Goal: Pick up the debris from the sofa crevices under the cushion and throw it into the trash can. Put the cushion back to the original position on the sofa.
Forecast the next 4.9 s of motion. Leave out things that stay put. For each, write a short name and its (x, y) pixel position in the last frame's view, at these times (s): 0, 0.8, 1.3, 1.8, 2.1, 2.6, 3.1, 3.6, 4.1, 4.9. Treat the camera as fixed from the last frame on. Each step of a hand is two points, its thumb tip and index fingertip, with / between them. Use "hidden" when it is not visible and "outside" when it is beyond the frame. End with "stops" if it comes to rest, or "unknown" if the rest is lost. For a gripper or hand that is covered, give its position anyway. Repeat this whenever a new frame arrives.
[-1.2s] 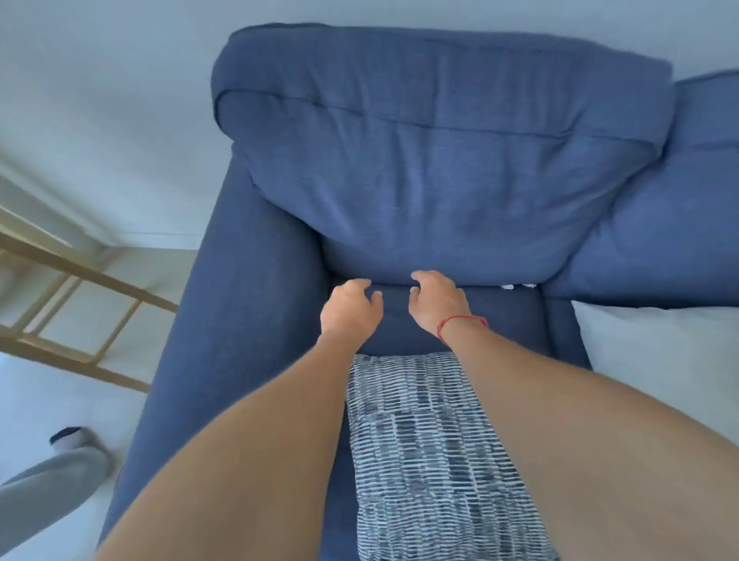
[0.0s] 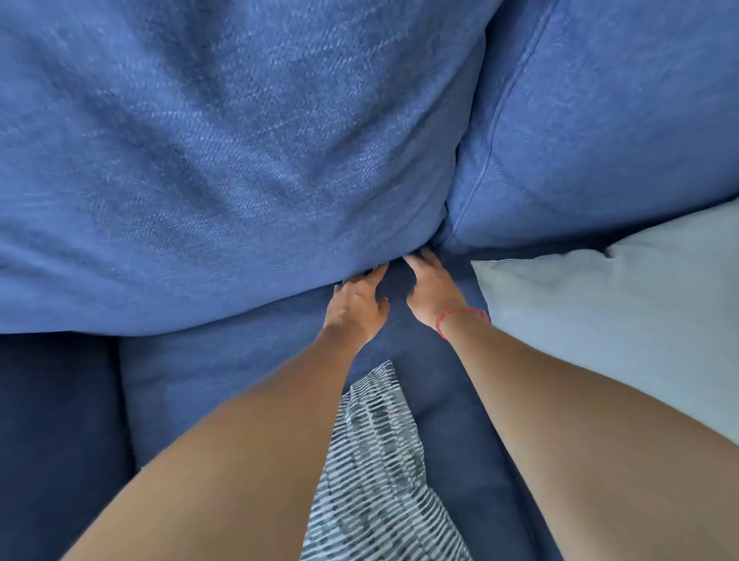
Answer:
blue and white patterned cushion: (364, 503) (364, 503) (364, 503) (364, 503) (364, 503) (364, 503) (364, 503) (364, 503) (367, 475) (334, 408)
small white debris piece: hidden hidden (318, 313) (17, 536) outside outside outside hidden hidden hidden
small white debris piece: hidden hidden (378, 279) (28, 528) outside outside hidden hidden hidden hidden
left hand: (385, 297)/(383, 257) (391, 291)/(377, 256) (323, 308)/(309, 298) (9, 518)/(61, 512) outside outside outside outside (199, 548)/(186, 516) (137, 502)/(112, 490)
right hand: (421, 290)/(399, 246) (429, 283)/(405, 254) (388, 268)/(390, 268) (111, 452)/(131, 454) outside outside outside outside (306, 506)/(327, 450) (330, 459)/(363, 442)

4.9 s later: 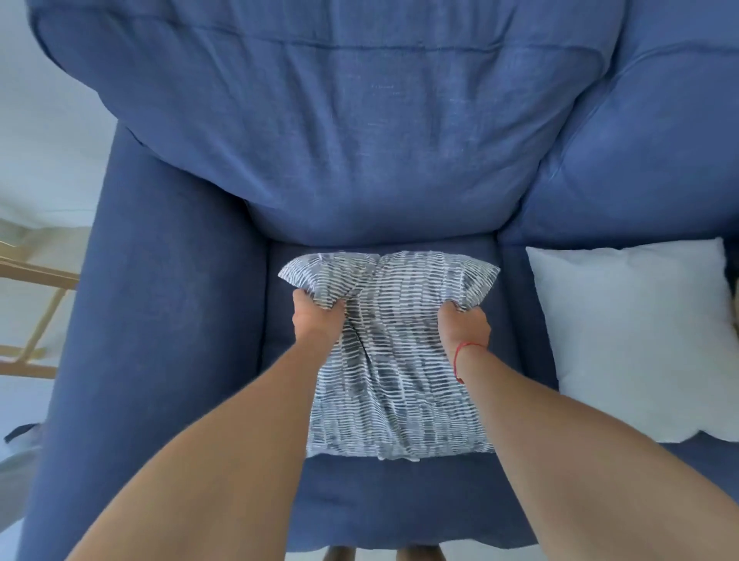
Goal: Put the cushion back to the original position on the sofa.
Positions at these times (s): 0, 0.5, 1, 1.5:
blue and white patterned cushion: (393, 353) (388, 236) (387, 216) (384, 219)
left hand: (339, 299)/(317, 297) (327, 221)/(299, 212) (305, 214)/(296, 184) (322, 219)/(257, 187)
right hand: (449, 303)/(459, 313) (444, 218)/(458, 220) (468, 154)/(472, 175) (441, 192)/(500, 204)

